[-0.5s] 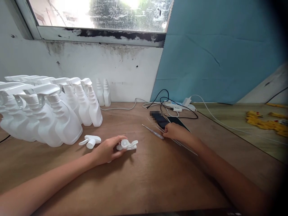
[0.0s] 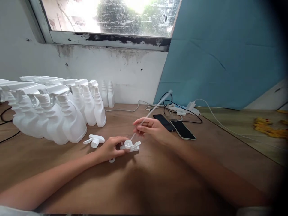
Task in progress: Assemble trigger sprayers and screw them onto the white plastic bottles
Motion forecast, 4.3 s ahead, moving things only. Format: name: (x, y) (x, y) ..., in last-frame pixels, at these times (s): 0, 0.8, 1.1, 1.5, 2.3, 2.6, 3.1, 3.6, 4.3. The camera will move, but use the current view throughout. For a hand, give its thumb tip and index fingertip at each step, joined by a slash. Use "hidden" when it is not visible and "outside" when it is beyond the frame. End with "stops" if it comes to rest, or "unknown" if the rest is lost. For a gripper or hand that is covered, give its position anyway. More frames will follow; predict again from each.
white trigger sprayer head: (130, 146) (131, 147) (131, 147) (131, 146) (129, 147) (129, 147) (136, 147) (142, 154) (142, 156)
thin white dip tube: (150, 113) (135, 113) (134, 113) (135, 113) (130, 115) (128, 117) (140, 112) (147, 130) (153, 129)
left hand: (128, 151)/(131, 143) (128, 152)/(131, 143) (129, 152)/(131, 142) (129, 152)/(131, 142) (128, 152)/(132, 141) (128, 152)/(132, 143) (127, 144)/(132, 141) (132, 102)/(130, 99) (118, 94)/(115, 92)
right hand: (139, 127)/(135, 125) (129, 134)/(129, 135) (130, 135)/(130, 136) (130, 135)/(130, 137) (130, 138)/(134, 142) (129, 139)/(135, 142) (134, 135)/(138, 139) (142, 141)/(148, 146) (149, 149)/(139, 146)

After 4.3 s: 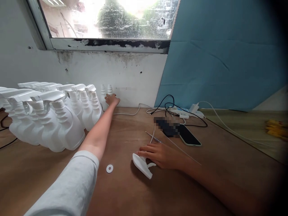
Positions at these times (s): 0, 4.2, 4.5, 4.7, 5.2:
white trigger sprayer head: (142, 166) hidden hidden (199, 90) (159, 105)
thin white dip tube: (153, 136) hidden hidden (171, 110) hidden
white plastic bottle: (110, 97) (152, 137) (156, 139) (150, 136) hidden
left hand: (117, 98)/(114, 96) (133, 144)/(145, 147) (134, 146)/(146, 150) (133, 144)/(141, 148) (142, 129)/(142, 123)

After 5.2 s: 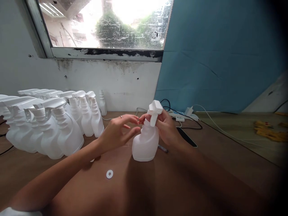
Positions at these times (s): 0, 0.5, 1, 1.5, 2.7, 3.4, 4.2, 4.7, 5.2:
white trigger sprayer head: (155, 110) (138, 110) (136, 113) (137, 113) (136, 115) (134, 114) (98, 106) (77, 101) (77, 103)
white trigger sprayer head: (90, 152) (90, 152) (90, 152) (90, 152) (90, 152) (90, 152) (99, 152) (112, 145) (112, 145)
white plastic bottle: (145, 143) (136, 146) (134, 150) (134, 150) (134, 151) (131, 147) (102, 140) (84, 135) (84, 135)
left hand: (140, 133)/(140, 127) (133, 113)/(140, 105) (130, 116)/(131, 114) (128, 118)/(132, 116) (128, 119)/(131, 118) (127, 115)/(131, 114) unknown
right hand: (146, 116)/(150, 115) (139, 124)/(134, 116) (138, 127)/(133, 118) (138, 125)/(132, 122) (135, 128)/(132, 120) (141, 120)/(130, 120) (105, 163)/(98, 159) (119, 150)/(112, 149) (119, 150)/(112, 149)

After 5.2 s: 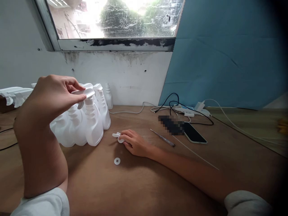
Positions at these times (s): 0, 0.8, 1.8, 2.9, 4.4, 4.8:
white trigger sprayer head: (86, 95) (86, 96) (80, 95) stops
white trigger sprayer head: (119, 137) (119, 137) (128, 140) (132, 146) (132, 150) (132, 149)
left hand: (90, 97)/(84, 94) (89, 97)/(82, 95) (133, 142)/(137, 129) (136, 151)/(132, 138) (134, 155)/(135, 150) (134, 154)/(134, 150)
right hand: (126, 142)/(119, 141) (125, 142)/(119, 141) (131, 142)/(129, 135) (141, 143)/(137, 143) (138, 151)/(135, 149) (141, 149)/(135, 146)

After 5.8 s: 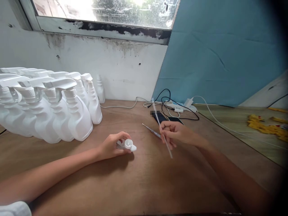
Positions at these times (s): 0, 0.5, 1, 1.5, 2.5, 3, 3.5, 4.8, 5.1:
white trigger sprayer head: (128, 145) (128, 145) (128, 145) (128, 145) (137, 155) (137, 153) (137, 155) hidden hidden
thin white dip tube: (162, 130) (148, 111) (145, 112) (141, 108) (142, 126) (139, 127) (139, 126) hidden hidden
white plastic bottle: (100, 91) (100, 91) (100, 91) (100, 91) (100, 91) (100, 91) (101, 91) (144, 128) (148, 128)
left hand: (129, 152)/(129, 141) (131, 153)/(131, 144) (132, 152)/(131, 144) (132, 151)/(130, 145) (120, 87)/(117, 83) (110, 94)/(106, 86) (109, 96)/(105, 95) (134, 138)/(132, 136) (134, 141)/(134, 140)
right hand: (160, 134)/(163, 135) (136, 131)/(138, 127) (134, 135)/(133, 132) (129, 137)/(130, 141) (137, 140)/(142, 146) (148, 145)/(134, 143) (145, 148)/(135, 149) unknown

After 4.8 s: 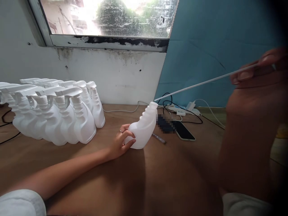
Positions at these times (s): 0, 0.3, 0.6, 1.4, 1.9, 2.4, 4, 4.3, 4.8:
white trigger sprayer head: hidden hidden (170, 85) (138, 99) (137, 100) (136, 101) (141, 102) stops
white plastic bottle: (142, 130) (145, 130) (141, 132) (130, 129) (131, 130) (135, 131) (138, 135) (136, 139) (136, 140)
left hand: (134, 140)/(133, 139) (135, 143)/(134, 142) (132, 145)/(133, 145) (141, 102)/(143, 94) (133, 102)/(139, 95) (132, 102)/(137, 96) unknown

